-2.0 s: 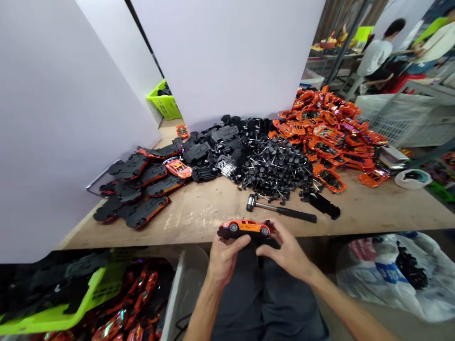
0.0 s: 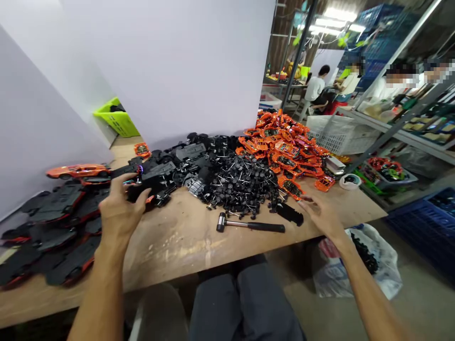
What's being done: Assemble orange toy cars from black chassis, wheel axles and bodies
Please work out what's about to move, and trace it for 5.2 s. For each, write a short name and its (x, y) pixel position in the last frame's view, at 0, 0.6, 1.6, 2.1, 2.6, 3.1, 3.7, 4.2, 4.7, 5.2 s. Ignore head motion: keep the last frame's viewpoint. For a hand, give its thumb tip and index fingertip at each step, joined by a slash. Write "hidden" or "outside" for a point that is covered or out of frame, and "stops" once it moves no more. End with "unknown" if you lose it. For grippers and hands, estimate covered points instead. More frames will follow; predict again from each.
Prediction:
black car chassis: (139, 191) (230, 238) (233, 249) (231, 248) (225, 249) (225, 258) (225, 238) (228, 244) (225, 242) (223, 241)
orange car body: (290, 188) (290, 188) (290, 188) (312, 200) (240, 242) (218, 248) (219, 245) (226, 248) (237, 245) (203, 245)
left hand: (149, 189)/(137, 179) (224, 237)/(220, 238) (228, 246)/(219, 249) (226, 241)/(221, 244) (204, 231)/(226, 240) (221, 243)/(218, 246) (216, 254)/(213, 245) (226, 255)/(228, 247) (234, 252)/(233, 252) (212, 249)/(212, 240)
right hand: (300, 202)/(300, 198) (272, 211)/(273, 211) (282, 198)/(287, 184) (316, 196)/(312, 192) (249, 251)/(244, 226) (230, 263)/(221, 239) (236, 250)/(235, 230) (235, 249)/(233, 242) (232, 250)/(238, 242) (234, 242)/(234, 236)

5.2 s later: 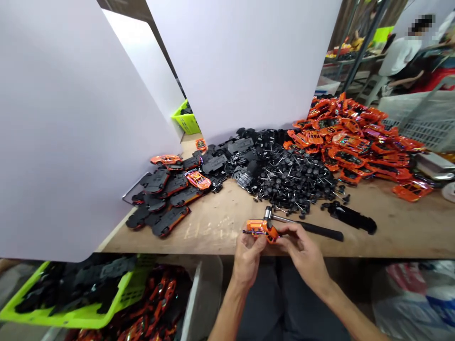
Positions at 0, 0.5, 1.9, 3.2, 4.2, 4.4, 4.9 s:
black car chassis: (274, 233) (272, 231) (269, 263) (268, 262) (272, 246) (276, 242) (157, 174)
orange car body: (260, 229) (271, 234) (258, 278) (258, 277) (274, 236) (276, 235) (166, 175)
left hand: (266, 235)/(264, 227) (267, 236)/(262, 229) (267, 266)/(277, 259) (272, 262)/(278, 260) (280, 244)/(278, 231) (280, 243)/(278, 230) (157, 174)/(143, 172)
right hand: (286, 234)/(285, 228) (278, 237)/(272, 229) (292, 232)/(285, 226) (301, 233)/(284, 221) (291, 239)/(287, 234) (289, 239)/(287, 224) (302, 241)/(299, 232)

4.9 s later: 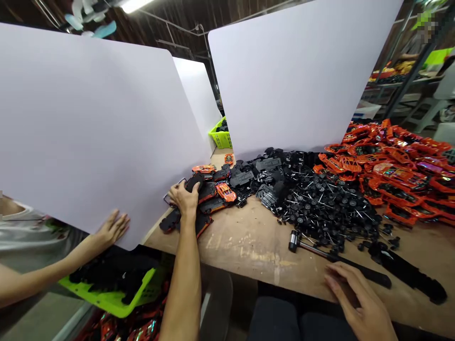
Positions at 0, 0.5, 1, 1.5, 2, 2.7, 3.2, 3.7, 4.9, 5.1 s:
black car chassis: (193, 184) (197, 216) stops
black car chassis: hidden (238, 180) (259, 231) (282, 259) (299, 267) (288, 270) (291, 264) (285, 261) (284, 279) (280, 277)
orange car body: hidden hidden hidden hidden hidden hidden hidden (446, 229) (283, 267) (281, 264)
metal axle with black wheels: hidden hidden hidden hidden (392, 236) (282, 265) (277, 257) (270, 255) hidden hidden
left hand: (193, 183)/(182, 180) (244, 174)/(241, 168) (264, 232)/(256, 232) (286, 256)/(275, 242) (301, 261)/(291, 250) (283, 261)/(279, 254) (282, 258)/(276, 245) (279, 254)/(273, 244) (274, 250)/(271, 258) (277, 255)/(268, 261)
right hand: (332, 282)/(328, 270) (330, 286)/(325, 271) (424, 273)/(421, 262) (417, 252)/(407, 246) (400, 234)/(402, 237) (286, 283)/(284, 244) (354, 243)/(351, 226) outside (288, 281)/(281, 252) (287, 281)/(279, 253)

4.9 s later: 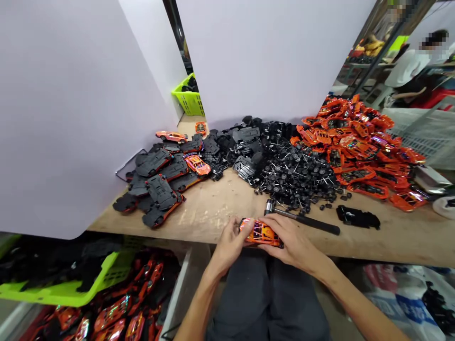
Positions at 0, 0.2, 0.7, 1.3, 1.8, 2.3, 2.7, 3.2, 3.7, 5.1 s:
small hammer with black handle: (302, 219) (302, 219) (302, 219) (302, 219) (302, 219) (302, 219) (302, 219) (302, 219) (298, 226) (310, 226)
black car chassis: (260, 242) (258, 243) (258, 245) (279, 231) (276, 234) (273, 238) (271, 241) (264, 247) (257, 253) (263, 270)
orange car body: (260, 232) (259, 232) (258, 233) (278, 237) (280, 236) (266, 226) (271, 234) (275, 249) (247, 269) (251, 293)
left hand: (252, 219)/(249, 226) (255, 223)/(245, 229) (257, 228)/(247, 226) (283, 238)/(282, 233) (292, 244)/(286, 236) (279, 231)/(272, 221) (271, 230)/(270, 232) (269, 260)/(271, 243) (259, 256)/(269, 254) (265, 269)/(272, 266)
right hand: (263, 244)/(258, 220) (262, 243)/(256, 220) (267, 248)/(267, 216) (291, 236)/(290, 229) (292, 236)/(292, 229) (284, 235)/(280, 224) (280, 237)/(279, 229) (280, 239)/(275, 231) (288, 226)/(285, 222) (302, 225)/(289, 215)

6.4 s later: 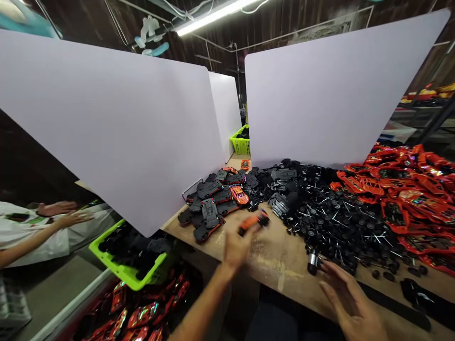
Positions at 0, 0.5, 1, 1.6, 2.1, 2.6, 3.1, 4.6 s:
black car chassis: (256, 225) (188, 206) stops
orange car body: (252, 222) (193, 208) stops
black car chassis: hidden hidden (255, 189) (310, 270) (297, 270) (293, 274) (290, 274) (285, 273)
metal axle with black wheels: hidden hidden hidden hidden hidden (389, 244) (289, 261) (271, 267)
left hand: (256, 225)/(255, 216) (246, 206)/(248, 192) (253, 185)/(255, 183) (303, 281)/(292, 245) (294, 257)/(284, 253) (289, 260)/(279, 255) (293, 272)/(280, 266) (282, 258)/(274, 261)
right hand: (324, 285)/(325, 265) (328, 296)/(324, 279) (331, 304)/(325, 287) (311, 270)/(310, 260) (382, 270)/(374, 269) (390, 241)/(389, 244) (276, 291)/(280, 254) unknown

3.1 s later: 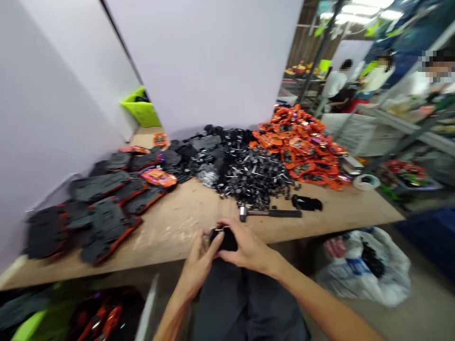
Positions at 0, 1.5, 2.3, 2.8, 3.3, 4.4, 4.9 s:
black car chassis: (225, 239) (221, 240) (220, 245) (220, 248) (218, 252) (256, 233) (248, 231)
orange car body: hidden hidden (220, 234) (220, 237) (219, 241) (250, 235) (244, 237)
metal axle with black wheels: (222, 228) (207, 243) hidden hidden hidden hidden hidden
left hand: (225, 237)/(216, 236) (214, 230)/(210, 235) (217, 226)/(208, 234) (219, 227)/(208, 235) (220, 235)/(209, 240) (250, 247)/(249, 235) (248, 243)/(244, 235)

